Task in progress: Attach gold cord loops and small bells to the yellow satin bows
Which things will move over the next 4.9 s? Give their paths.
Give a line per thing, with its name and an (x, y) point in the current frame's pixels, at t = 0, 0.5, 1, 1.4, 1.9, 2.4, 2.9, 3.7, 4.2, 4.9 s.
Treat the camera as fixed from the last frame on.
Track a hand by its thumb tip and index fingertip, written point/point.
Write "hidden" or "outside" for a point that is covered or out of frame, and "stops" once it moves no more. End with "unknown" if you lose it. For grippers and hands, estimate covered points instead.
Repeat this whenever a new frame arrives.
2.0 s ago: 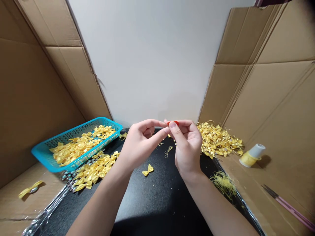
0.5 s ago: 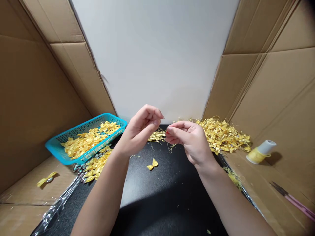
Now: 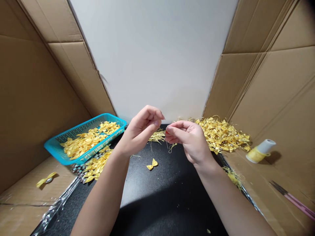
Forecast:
red needle threader: (166, 132) (168, 131) (171, 128) (177, 123) (181, 120) (177, 121) hidden hidden (170, 125) (172, 122)
length of thin yellow thread: (151, 144) (158, 141) (162, 146) (167, 142) (173, 137) (171, 150) (167, 138) (167, 141) (167, 137) (159, 120)
sewing needle: hidden (167, 140) (169, 137) (174, 134) (173, 129) (170, 124) (167, 120) (162, 120) (161, 120) hidden
left hand: (159, 121)/(162, 121) (162, 124)/(166, 126) (159, 122)/(154, 130) (174, 128)/(173, 129) (154, 125)/(157, 126) (175, 128)/(176, 129) (166, 123)/(166, 129) (161, 121)/(161, 128) (159, 121)/(159, 130) (150, 114)/(150, 118)
right hand: (165, 128)/(169, 129) (166, 126)/(169, 128) (170, 123)/(172, 124) (175, 119)/(177, 120) (178, 117)/(179, 118) (176, 120)/(176, 120) (176, 122)/(176, 122) (168, 126)/(167, 127) (169, 126)/(166, 128) (172, 122)/(173, 123)

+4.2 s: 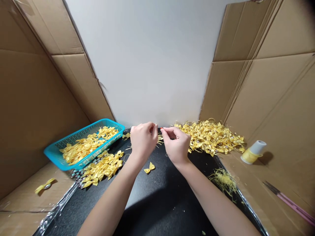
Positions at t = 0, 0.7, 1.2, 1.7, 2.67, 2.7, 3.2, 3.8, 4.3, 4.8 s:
red needle threader: (162, 129) (165, 127) (171, 124) (207, 118) (249, 175) (250, 176) (267, 200) stops
length of thin yellow thread: (162, 141) (155, 124) (158, 125) (165, 134) (180, 153) (180, 154) (178, 152) (177, 151) (179, 158) (162, 184)
left hand: (155, 125)/(155, 134) (146, 119)/(147, 123) (143, 116)/(145, 119) (142, 117)/(144, 120) (183, 144)/(179, 149) (183, 144)/(179, 149) (181, 141)/(179, 146) (182, 144)/(180, 148) (175, 160)/(170, 163) (152, 188)/(146, 196)
right hand: (164, 130)/(161, 132) (167, 126)/(168, 127) (171, 124)/(174, 125) (205, 121)/(206, 119) (229, 172)/(228, 170) (220, 170)/(218, 166) (177, 155)/(177, 157) (182, 160)/(179, 152) (185, 158)/(191, 169) (174, 184)/(175, 190)

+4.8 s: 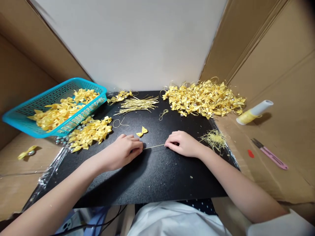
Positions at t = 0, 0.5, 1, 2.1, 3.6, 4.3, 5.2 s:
length of thin yellow thread: (154, 146) (151, 150) (162, 146) (164, 145) (165, 144) (161, 145) (154, 149)
left hand: (143, 150)/(138, 156) (139, 157)/(139, 149) (162, 148)/(160, 153) (160, 146)/(158, 152) (161, 146)/(159, 152) (161, 146)/(158, 152) (140, 152)/(138, 158)
right hand: (166, 145)/(166, 150) (163, 147)/(165, 152) (164, 147)/(165, 150) (171, 146)/(172, 147) (172, 144)/(174, 146) (163, 144)/(166, 150) (167, 145)/(170, 150)

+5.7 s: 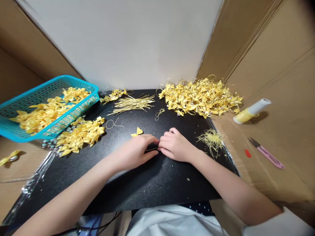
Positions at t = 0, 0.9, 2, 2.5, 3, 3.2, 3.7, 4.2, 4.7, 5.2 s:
length of thin yellow thread: (154, 149) (159, 145) (162, 139) (161, 139) (161, 138) (161, 139) (159, 142) (158, 142) (160, 139) (160, 142)
left hand: (154, 151)/(156, 147) (157, 150)/(154, 154) (163, 142)/(163, 142) (163, 141)/(160, 145) (160, 139)/(158, 144) (158, 139)/(157, 146) (157, 142)/(154, 149) stops
right hand: (159, 148)/(162, 149) (161, 145)/(164, 148) (164, 139)/(164, 141) (163, 140)/(163, 141) (162, 139)/(165, 142) (162, 138)/(165, 141) (162, 139)/(164, 143) (160, 140)/(163, 145) (164, 138)/(165, 140) (159, 142)/(163, 144)

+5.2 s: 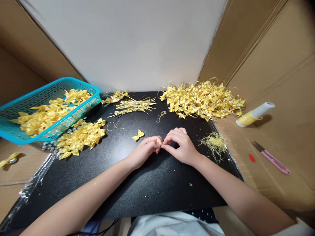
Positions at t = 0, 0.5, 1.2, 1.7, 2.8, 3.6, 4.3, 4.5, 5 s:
length of thin yellow thread: (162, 145) (163, 141) (161, 141) (160, 140) (163, 142) (167, 150) (162, 143) stops
left hand: (159, 146)/(156, 151) (161, 141)/(161, 144) (158, 137)/(158, 132) (160, 139)/(161, 136) (159, 139)/(156, 135) (165, 150)/(165, 145) (162, 142)/(152, 154) (159, 138)/(150, 151) (158, 139)/(149, 151)
right hand: (161, 145)/(165, 147) (165, 141)/(169, 143) (166, 146)/(169, 145) (160, 141)/(160, 146) (167, 142)/(167, 148) (163, 147)/(165, 151) (164, 143)/(163, 152) (164, 147)/(163, 149) (160, 148)/(163, 151)

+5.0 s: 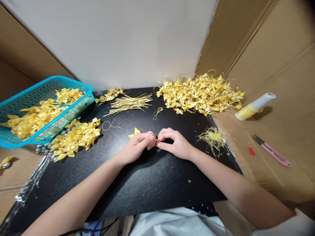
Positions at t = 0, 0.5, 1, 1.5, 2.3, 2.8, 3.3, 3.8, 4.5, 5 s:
left hand: (155, 137)/(146, 149) (155, 138)/(146, 150) (157, 138)/(150, 151) (155, 136)/(148, 149) (158, 143)/(147, 152) (156, 144)/(146, 151) (161, 147)/(157, 154) (156, 142)/(151, 150) (155, 142)/(149, 150) (159, 144)/(156, 151)
right hand: (157, 145)/(160, 149) (158, 148)/(158, 143) (156, 140)/(157, 147) (157, 144)/(160, 147) (162, 142)/(163, 146) (163, 144)/(164, 147) (162, 145)/(164, 147) (161, 145)/(162, 144) (161, 142)/(163, 146) (158, 144)/(159, 145)

